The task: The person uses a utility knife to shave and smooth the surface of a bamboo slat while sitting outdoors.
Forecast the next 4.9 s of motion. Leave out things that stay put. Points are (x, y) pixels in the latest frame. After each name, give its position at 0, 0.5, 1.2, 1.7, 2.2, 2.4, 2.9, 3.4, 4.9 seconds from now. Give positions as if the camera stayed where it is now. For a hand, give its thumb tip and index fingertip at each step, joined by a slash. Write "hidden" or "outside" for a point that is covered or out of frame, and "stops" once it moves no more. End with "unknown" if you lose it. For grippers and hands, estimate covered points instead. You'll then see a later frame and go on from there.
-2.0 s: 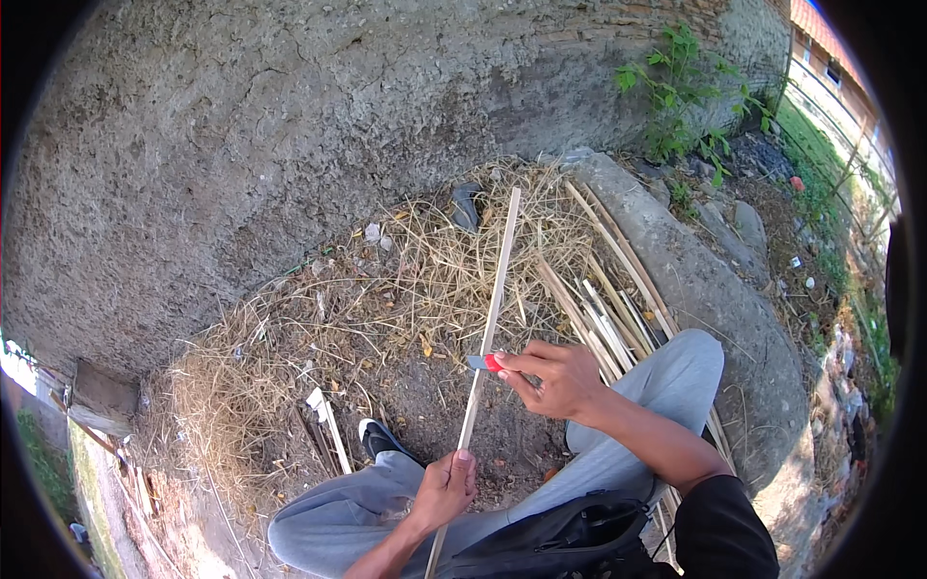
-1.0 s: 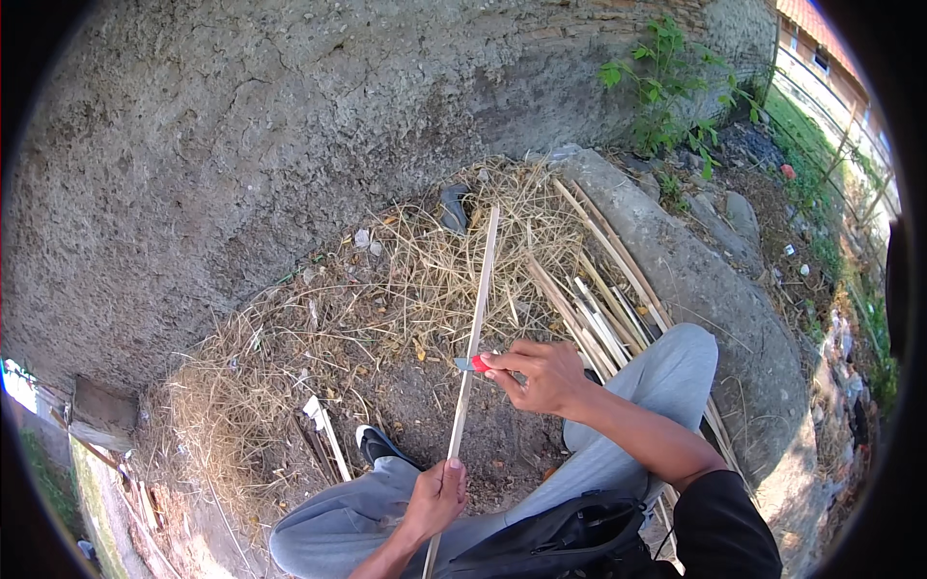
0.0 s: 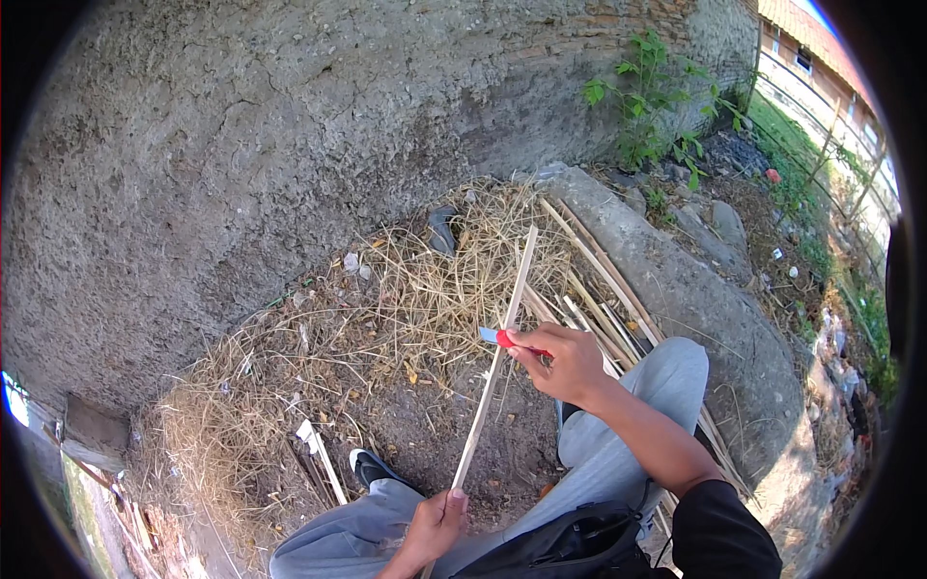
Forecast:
long pale bamboo slat: (474, 434) (461, 427) (464, 431) (477, 448) (426, 492) (400, 472) (433, 419) (441, 426) (437, 432)
red utility knife: (507, 340) (484, 385) (489, 382) (541, 300) (559, 277) (506, 332) (463, 393) (462, 410) (452, 414)
left hand: (457, 493)/(461, 516) (451, 484)/(457, 511) (452, 488)/(454, 517) (463, 503)/(464, 529) (414, 563)/(413, 575) (395, 537)/(419, 544) (423, 460)/(444, 476) (432, 463)/(447, 486) (432, 472)/(444, 495)
right hand: (517, 347)/(517, 334) (494, 396)/(489, 383) (502, 391)/(498, 380) (543, 311)/(546, 302) (560, 286)/(559, 277) (510, 342)/(506, 329) (471, 406)/(466, 391) (473, 422)/(468, 407) (466, 424)/(460, 413)

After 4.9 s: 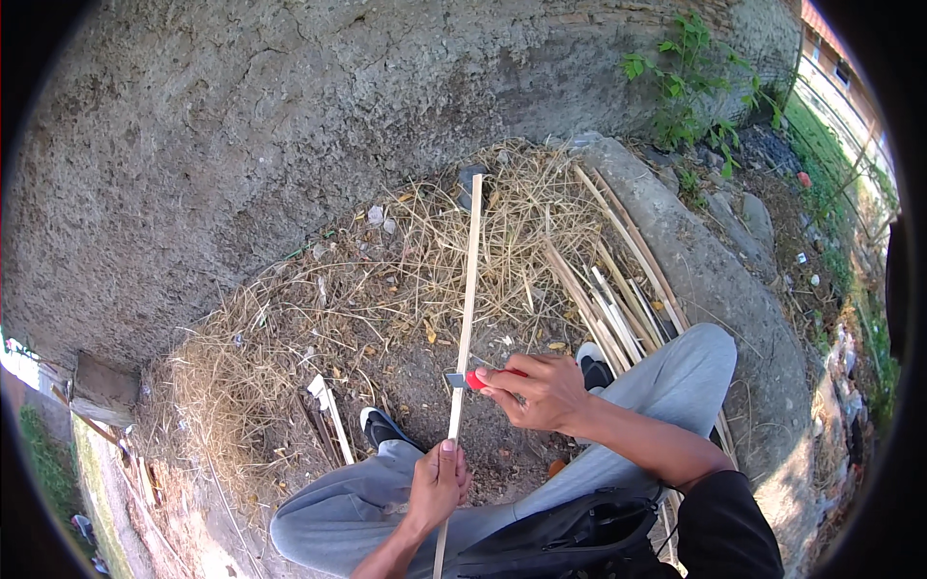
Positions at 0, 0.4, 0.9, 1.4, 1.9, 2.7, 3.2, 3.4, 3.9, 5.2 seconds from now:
long pale bamboo slat: (458, 397) (457, 399) (495, 411) (463, 404) (469, 405) (457, 405) (458, 401) (457, 403) (459, 404) (465, 461)
red utility knife: (477, 379) (477, 375) (539, 291) (487, 385) (488, 391) (478, 386) (478, 382) (477, 382) (479, 372) (559, 261)
left hand: (449, 439)/(459, 464) (448, 441)/(458, 469) (477, 465)/(482, 489) (453, 449)/(466, 470) (458, 448)/(477, 460) (447, 450)/(458, 475) (449, 451)/(462, 475) (450, 452)/(462, 475) (452, 455)/(464, 477) (433, 517)/(445, 535)
right hand: (490, 391)/(485, 378) (490, 387)/(485, 375) (544, 300)/(546, 286) (498, 400)/(493, 385) (500, 404)/(494, 391) (490, 398)/(483, 383) (489, 394)/(484, 380) (488, 394)/(483, 379) (490, 383)/(485, 369) (559, 271)/(564, 263)

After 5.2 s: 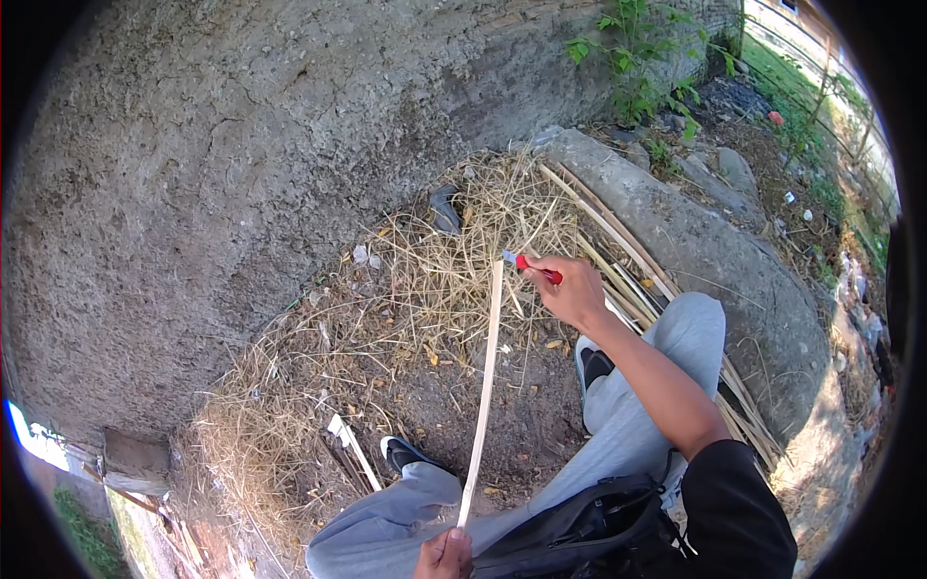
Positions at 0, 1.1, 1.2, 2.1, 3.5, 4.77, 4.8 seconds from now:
long pale bamboo slat: (474, 470) (460, 404) (462, 407) (483, 421) (454, 439) (463, 409) (462, 409)
red utility knife: (526, 265) (482, 385) (478, 393) (492, 346) (490, 345) (473, 392) (473, 393)
left hand: (451, 527)/(467, 543) (458, 444)/(468, 466) (460, 444)/(469, 465) (481, 471)/(480, 484) (445, 475)/(473, 490) (452, 428)/(469, 452) (453, 428)/(468, 454)
right hand: (527, 275)/(532, 266) (493, 397)/(486, 380) (492, 404)/(484, 387) (499, 357)/(497, 347) (498, 354)/(493, 337) (486, 404)/(476, 388) (486, 405)/(475, 388)

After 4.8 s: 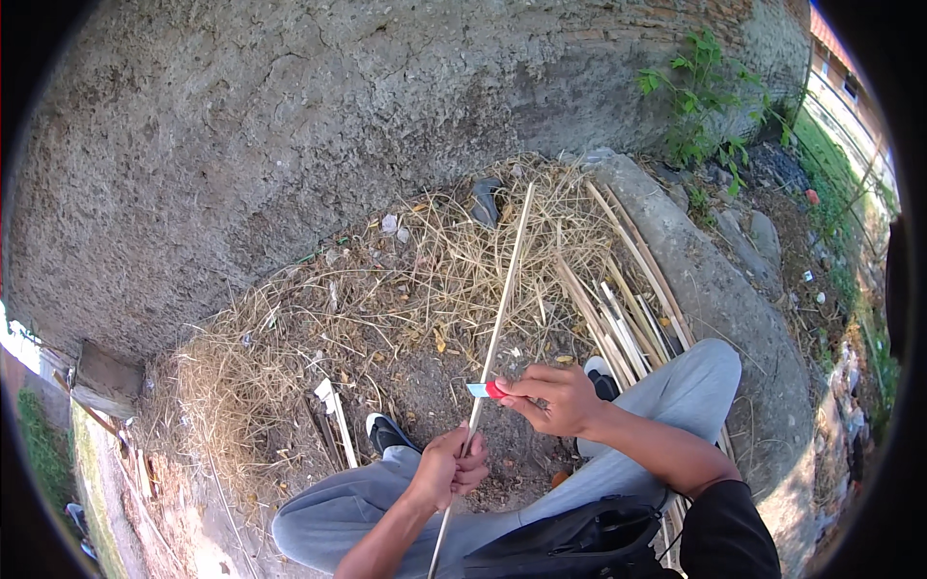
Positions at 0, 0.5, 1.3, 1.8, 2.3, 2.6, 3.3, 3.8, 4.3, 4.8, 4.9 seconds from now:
long pale bamboo slat: (478, 404) (485, 373) (499, 389) (483, 403) (481, 401) (480, 399) (492, 411) (489, 420) (475, 439) (432, 453) (436, 445)
red utility knife: (495, 389) (497, 392) (540, 328) (499, 390) (497, 385) (497, 381) (519, 344) (525, 330) (531, 314) (582, 277) (588, 272)
left hand: (463, 421)/(474, 450) (466, 421)/(468, 457) (472, 429)/(474, 465) (471, 424)/(473, 463) (470, 423)/(470, 460) (471, 424)/(473, 460) (483, 447)/(481, 480) (476, 463)/(473, 494) (458, 481)/(457, 511) (410, 506)/(411, 532) (414, 501)/(413, 528)
right hand: (505, 405)/(499, 385) (506, 404)/(501, 388) (542, 341)/(543, 328) (507, 402)/(505, 387) (507, 397)/(503, 383) (509, 392)/(505, 381) (528, 355)/(527, 346) (531, 343)/(531, 334) (538, 322)/(535, 314) (581, 284)/(583, 278) (588, 278)/(589, 268)

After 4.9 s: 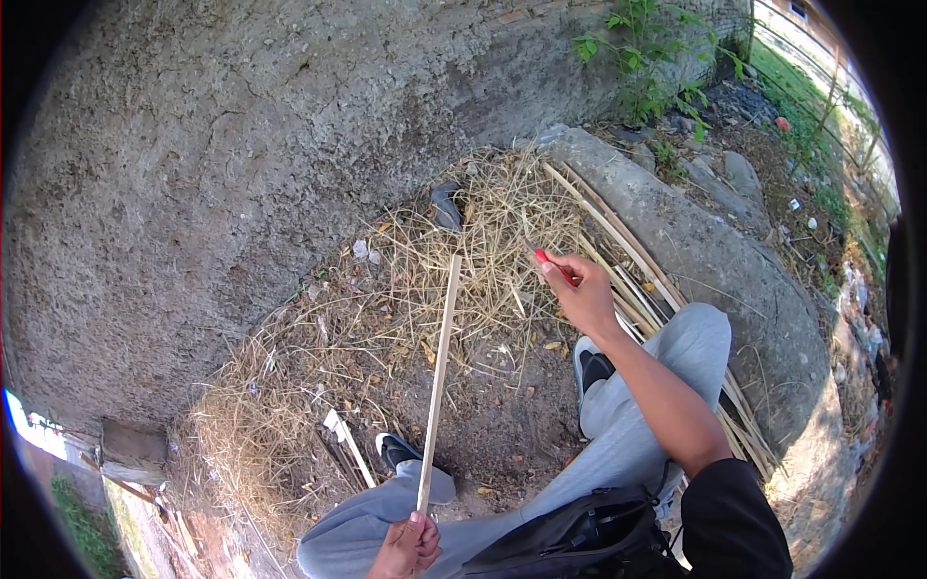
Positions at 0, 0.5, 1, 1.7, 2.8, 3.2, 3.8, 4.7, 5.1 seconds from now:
long pale bamboo slat: (429, 456) (444, 441) (441, 445) (445, 474) (430, 491) (430, 472) (441, 388) (452, 403) (452, 401)
red utility knife: (545, 261) (482, 351) (481, 348) (487, 320) (503, 299) (495, 318) (475, 375) (467, 387) (465, 379)
left hand: (418, 512)/(422, 537) (426, 499)/(435, 530) (417, 508)/(437, 518) (438, 540)/(445, 541) (418, 537)/(422, 559) (416, 523)/(423, 546) (436, 409)/(456, 427) (450, 427)/(462, 449) (452, 429)/(466, 450)
right hand: (544, 267)/(546, 256) (492, 366)/(486, 347) (490, 362)/(490, 347) (495, 335)/(495, 323) (507, 307)/(503, 296) (501, 332)/(496, 318) (482, 388)/(480, 371) (477, 398)/(472, 385) (474, 390)/(470, 377)

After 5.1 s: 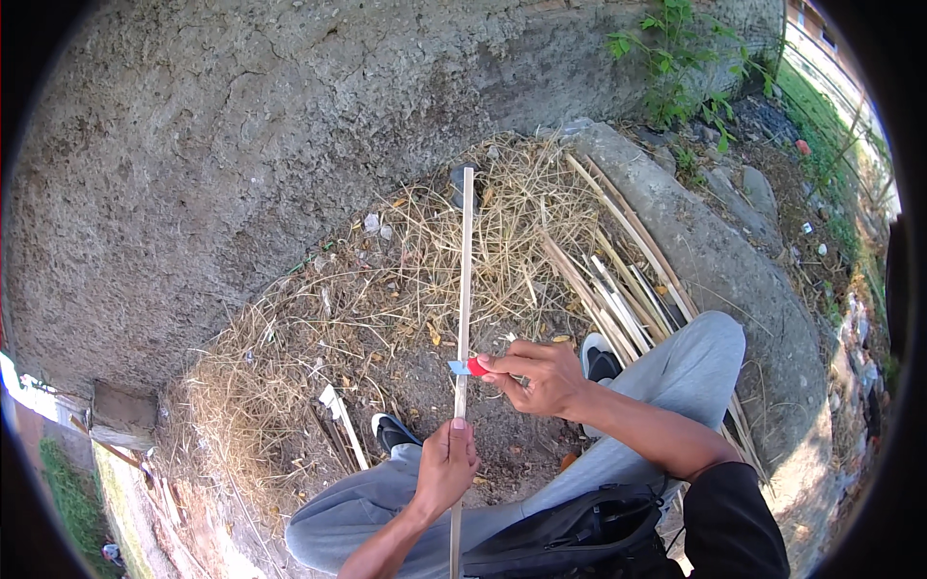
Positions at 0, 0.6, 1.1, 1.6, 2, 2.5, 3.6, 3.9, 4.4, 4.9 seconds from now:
long pale bamboo slat: (461, 388) (470, 401) (467, 402) (465, 403) (473, 413) (414, 426) (455, 395) (450, 395) (473, 408) (472, 413)
red utility knife: (478, 366) (493, 332) (487, 332) (488, 332) (515, 294) (568, 247) (472, 380) (467, 373) (515, 287) (517, 288)
left hand: (459, 418)/(471, 441) (468, 437)/(476, 459) (467, 441)/(473, 461) (465, 443)/(468, 464) (467, 459)/(471, 483) (406, 469)/(417, 490) (450, 424)/(463, 451) (446, 428)/(458, 454) (463, 445)/(466, 471) (461, 454)/(465, 473)
right hand: (486, 379)/(483, 365) (501, 342)/(503, 334) (495, 346)/(496, 336) (497, 345)/(496, 335) (523, 299)/(522, 289) (569, 257)/(567, 246) (483, 392)/(478, 378) (478, 384)/(471, 369) (519, 298)/(518, 288) (521, 298)/(524, 289)

